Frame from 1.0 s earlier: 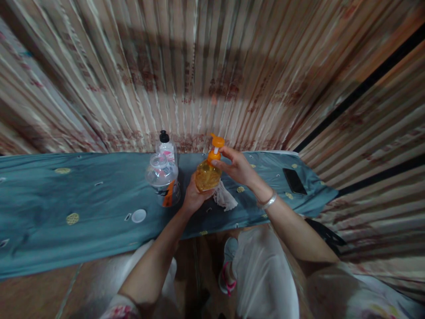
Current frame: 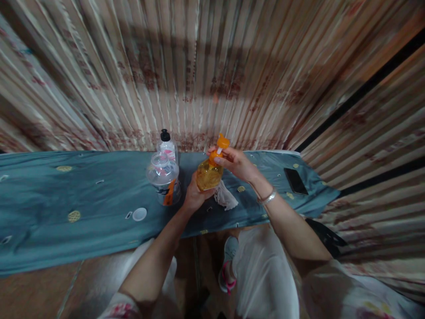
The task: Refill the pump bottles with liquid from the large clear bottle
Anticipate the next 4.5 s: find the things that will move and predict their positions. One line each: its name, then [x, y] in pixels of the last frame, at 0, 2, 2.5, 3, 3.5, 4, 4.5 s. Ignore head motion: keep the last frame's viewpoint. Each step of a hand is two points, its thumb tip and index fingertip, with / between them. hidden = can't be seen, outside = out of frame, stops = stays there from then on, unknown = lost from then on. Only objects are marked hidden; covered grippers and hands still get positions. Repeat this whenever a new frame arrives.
right hand: [212, 160]/[206, 153] [208, 164]/[207, 160] [207, 160]/[211, 162] [208, 164]/[209, 162] [209, 166]/[206, 164] [206, 156]/[211, 161] [212, 159]/[206, 157]

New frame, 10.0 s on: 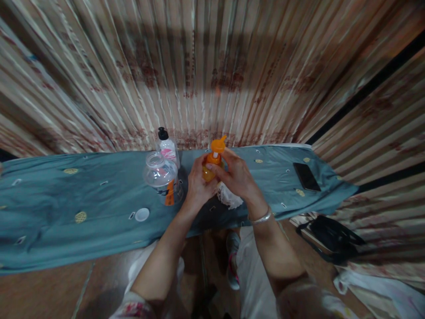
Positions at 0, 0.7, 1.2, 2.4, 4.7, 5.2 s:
yellow pump bottle: [209, 172] [208, 171] [209, 175] [248, 148] [249, 140] [249, 138]
orange pump head: [217, 150] [215, 149] [217, 152] [263, 118] [260, 113] [260, 112]
left hand: [218, 172]/[210, 156] [214, 171]/[208, 154] [212, 178]/[203, 155] [209, 194]/[200, 178] [239, 138]/[234, 136] unknown
right hand: [207, 162]/[209, 162] [204, 160]/[207, 157] [200, 163]/[209, 164] [250, 124]/[255, 128] [247, 149]/[249, 147] unknown

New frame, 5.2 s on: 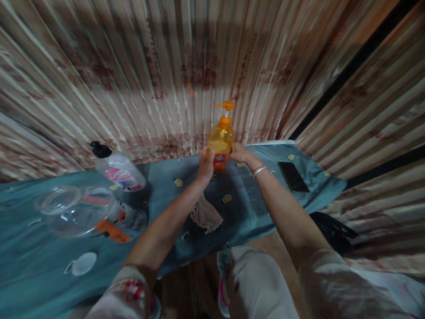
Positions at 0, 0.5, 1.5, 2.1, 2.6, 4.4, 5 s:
yellow pump bottle: [223, 144] [222, 143] [210, 152] stops
small clear bottle with pink label: [122, 171] [122, 171] [125, 168] [173, 199] [173, 221] hidden [169, 230]
black bottle cap: [100, 150] [100, 150] [110, 151] [173, 163] [162, 188] [151, 202] [135, 211]

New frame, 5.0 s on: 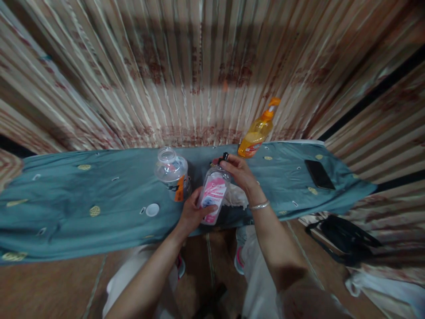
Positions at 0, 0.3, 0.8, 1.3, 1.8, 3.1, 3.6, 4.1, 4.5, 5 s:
small clear bottle with pink label: [214, 194] [214, 194] [212, 191] [213, 189] [212, 188] [210, 189] [210, 189] [213, 190] [221, 205] [221, 216]
black bottle cap: [223, 160] [223, 161] [222, 163] [222, 164] [223, 164] [222, 166] [223, 166] [234, 155] [209, 181] [198, 203]
left hand: [217, 205]/[209, 190] [217, 205]/[209, 190] [217, 204]/[204, 188] [217, 203]/[204, 186] [217, 202]/[204, 186] [215, 202]/[202, 187] [214, 203]/[202, 187] [216, 207]/[204, 189] [222, 224]/[212, 203] [222, 236]/[212, 211]
right hand: [221, 162]/[220, 162] [221, 163]/[217, 161] [222, 166]/[217, 162] [218, 170]/[216, 158] [217, 172]/[217, 158] [215, 173]/[215, 160] [216, 174]/[216, 159] [231, 161]/[226, 155] [204, 185]/[206, 181] [198, 203]/[195, 201]

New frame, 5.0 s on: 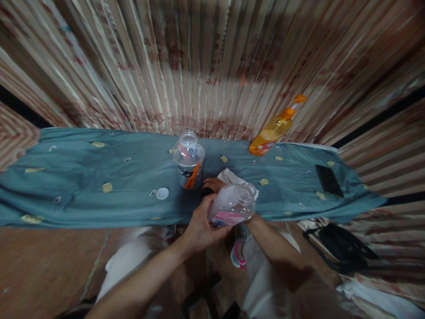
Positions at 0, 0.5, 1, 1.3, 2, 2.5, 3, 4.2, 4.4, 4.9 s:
small clear bottle with pink label: [232, 206] [228, 187] [234, 171] [246, 164] [241, 164] [243, 162] [246, 165] [251, 160] [247, 162] [255, 163]
large clear bottle with orange label: [189, 162] [189, 162] [189, 162] [189, 162] [189, 162] [187, 159] [188, 160] [201, 156] [203, 156] [203, 159]
left hand: [231, 224]/[222, 200] [232, 208]/[220, 186] [236, 188]/[224, 170] [237, 193]/[222, 166] [184, 174]/[166, 161] [200, 178]/[178, 160] [198, 181]/[182, 168] [207, 182]/[189, 164] [207, 185]/[192, 168] [206, 190]/[192, 170]

